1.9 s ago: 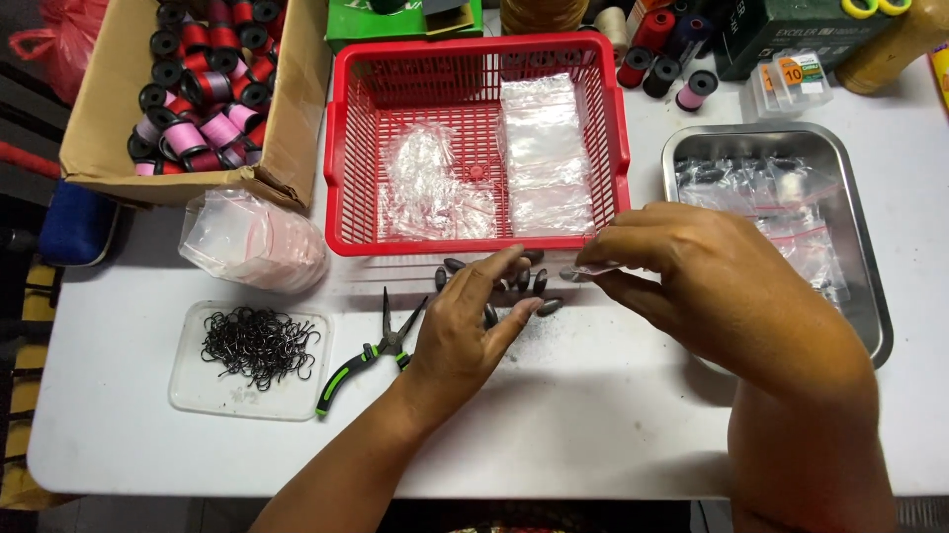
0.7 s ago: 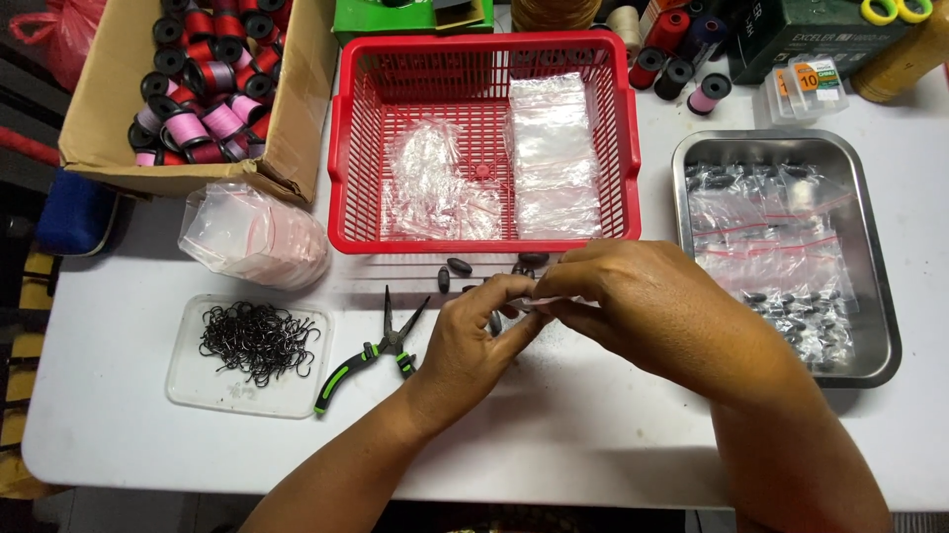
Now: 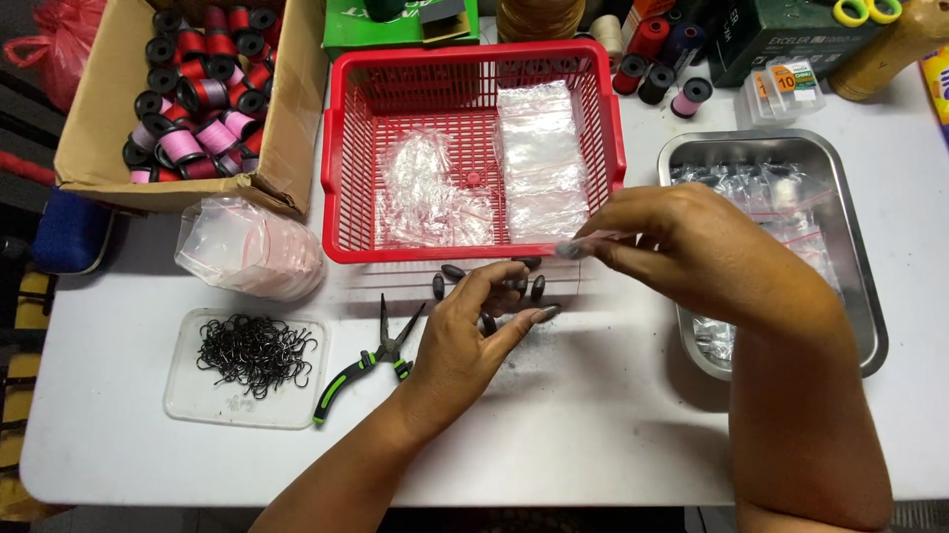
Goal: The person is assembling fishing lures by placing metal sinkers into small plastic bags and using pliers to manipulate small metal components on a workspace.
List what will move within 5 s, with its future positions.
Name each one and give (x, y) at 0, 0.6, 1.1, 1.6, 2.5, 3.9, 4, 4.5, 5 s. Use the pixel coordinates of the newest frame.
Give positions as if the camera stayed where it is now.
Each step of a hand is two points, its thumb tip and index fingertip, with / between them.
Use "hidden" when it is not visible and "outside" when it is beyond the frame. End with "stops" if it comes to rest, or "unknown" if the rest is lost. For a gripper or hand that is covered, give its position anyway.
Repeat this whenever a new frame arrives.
small clear zip bag with sinker: (581, 246) (563, 250) (565, 249) (526, 306) (496, 290) (507, 272) (517, 281) (514, 272) (511, 270)
left hand: (543, 317)/(522, 272) (524, 299)/(516, 272) (521, 299)/(517, 270) (541, 323)/(547, 298) (522, 310)/(538, 277) (493, 279)/(503, 273) (499, 283)/(505, 272) (497, 277)/(506, 267) (501, 278)/(511, 265)
right hand: (585, 251)/(589, 255) (581, 249)/(577, 243) (586, 253)/(573, 249) (539, 316)/(527, 306) (528, 303)/(543, 299) (516, 276)/(513, 264) (526, 271)/(521, 259) stops

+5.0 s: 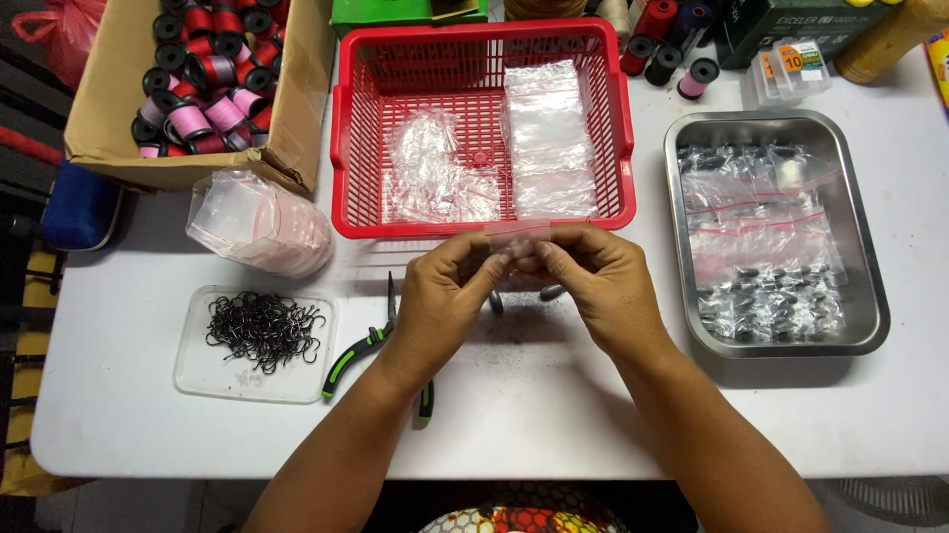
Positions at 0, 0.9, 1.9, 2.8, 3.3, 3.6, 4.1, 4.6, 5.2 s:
small clear zip bag with sinker: (519, 244) (518, 255) (530, 253) (547, 305) (799, 155) (777, 157) (779, 152) (782, 156) (792, 166)
left hand: (509, 251)/(519, 238) (518, 262)/(521, 244) (540, 293)/(516, 224) (567, 318)/(567, 303) (560, 310)/(562, 289) (546, 297)/(547, 277) (543, 302)/(543, 284) stops
right hand: (538, 245)/(531, 237) (522, 263)/(520, 246) (556, 239)/(545, 237) (583, 311)/(572, 315) (805, 154)/(798, 156) (783, 152)/(775, 152) (786, 148)/(781, 147) (759, 181)/(751, 179) (742, 201)/(738, 171)

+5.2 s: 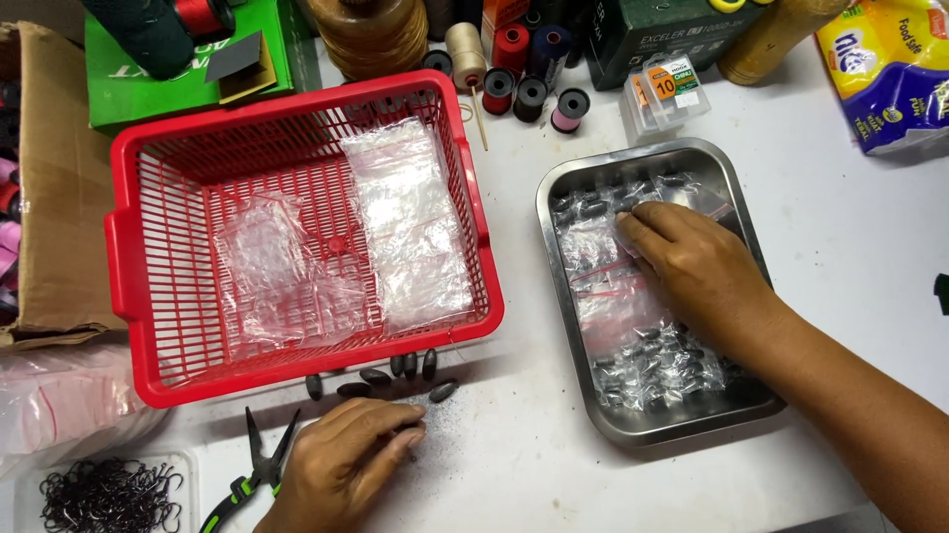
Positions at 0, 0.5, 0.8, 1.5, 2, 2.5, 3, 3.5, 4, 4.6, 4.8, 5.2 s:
left hand: (420, 439)/(419, 413) (426, 472)/(423, 450) (412, 462)/(412, 444) outside outside outside outside unknown
right hand: (633, 252)/(622, 220) (607, 257)/(612, 215) (623, 395)/(621, 351) outside/(684, 451) outside/(692, 466) outside/(684, 487) outside/(573, 508) (169, 335)/(174, 321) (336, 432)/(333, 405) (429, 384)/(436, 380) (430, 382)/(438, 379) (424, 375)/(434, 367)

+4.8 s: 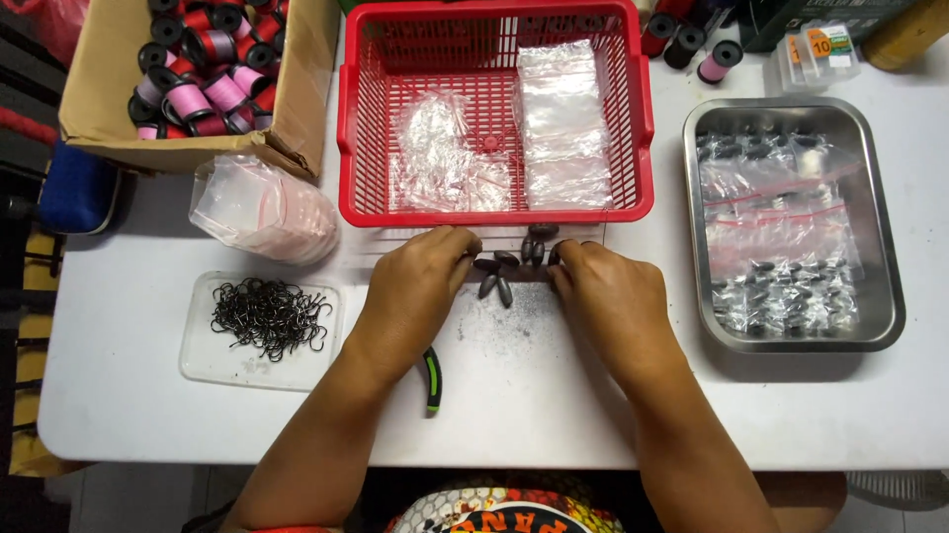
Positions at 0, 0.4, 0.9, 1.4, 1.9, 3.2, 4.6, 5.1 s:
dark oval metal sinker: hidden hidden hidden hidden hidden (510, 256) (493, 246) (497, 243)
thin metal wire: hidden hidden hidden hidden hidden (611, 201) (579, 231) (563, 238)
left hand: (465, 263)/(474, 257) (463, 264)/(473, 258) (450, 254)/(462, 248) (479, 276)/(474, 253) (488, 307)/(477, 260) (517, 270)/(517, 245) (500, 254)/(499, 235) (504, 257)/(502, 236)
right hand: (558, 271)/(565, 270) (552, 265)/(561, 261) (555, 262)/(563, 268) (560, 261)/(554, 250) (525, 273)/(522, 266) (610, 211)/(605, 203) (596, 236)/(583, 223) (589, 237)/(576, 227)

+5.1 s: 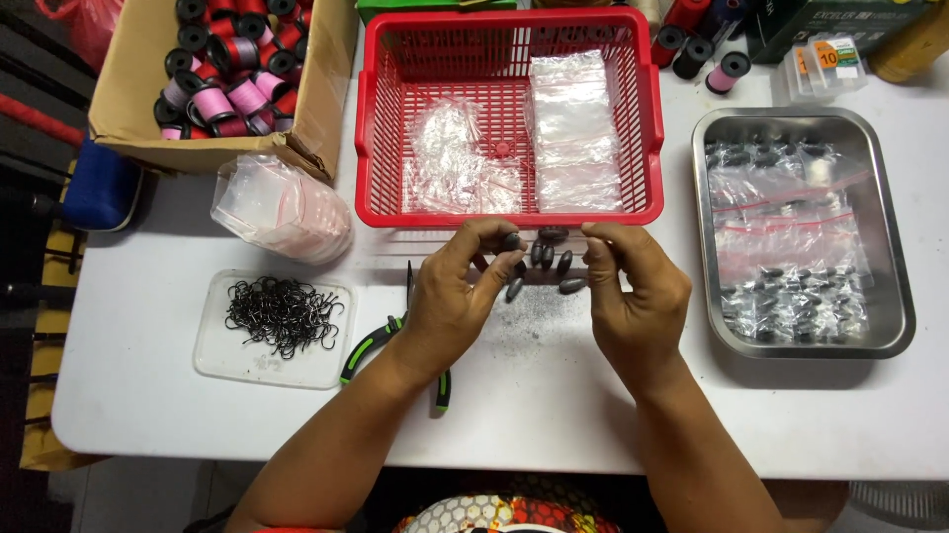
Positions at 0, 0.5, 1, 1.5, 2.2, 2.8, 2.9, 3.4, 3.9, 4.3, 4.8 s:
dark oval metal sinker: (510, 241) (527, 256) (528, 259) (538, 268) (547, 277) (538, 279) (538, 281) (537, 273) (544, 275) (544, 274) (536, 278)
thin metal wire: (575, 237) (573, 246) (572, 246) (571, 251) (581, 295) (581, 299) (580, 299) (572, 302) (564, 306) (567, 313) (561, 290)
left hand: (517, 255)/(515, 234) (527, 269)/(526, 248) (527, 269)/(525, 249) (544, 277)/(550, 255) (547, 279)/(564, 265) (545, 291)/(549, 271) (546, 295)/(548, 273) (544, 283)/(552, 267) (537, 280)/(556, 272) (542, 280)/(557, 268) (545, 290)/(545, 268)
right hand: (601, 236)/(588, 226) (608, 241)/(585, 242) (605, 238)/(582, 242) (599, 238)/(574, 239) (589, 240)/(568, 269) (599, 233)/(583, 269) (596, 234)/(580, 269) (558, 253)/(548, 290) (569, 250)/(553, 281) (569, 248)/(557, 279) (575, 245)/(561, 273)

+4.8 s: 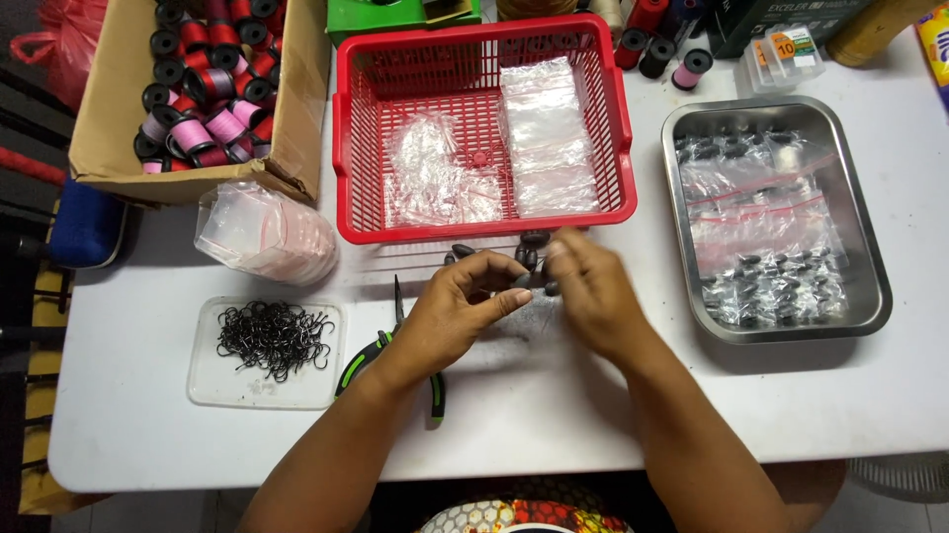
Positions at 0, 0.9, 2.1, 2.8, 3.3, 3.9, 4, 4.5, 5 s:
thin metal wire: (546, 293) (553, 297) (540, 315) (537, 309) (543, 305) (535, 308) (534, 309) (527, 311) (541, 305)
right hand: (556, 248)/(545, 277) (566, 233)/(556, 266) (549, 251)/(541, 285) (549, 248)/(546, 284) (559, 242)/(551, 280) (529, 256)/(532, 291) (543, 247)/(542, 284) (528, 259)/(528, 295) (556, 237)/(547, 274)

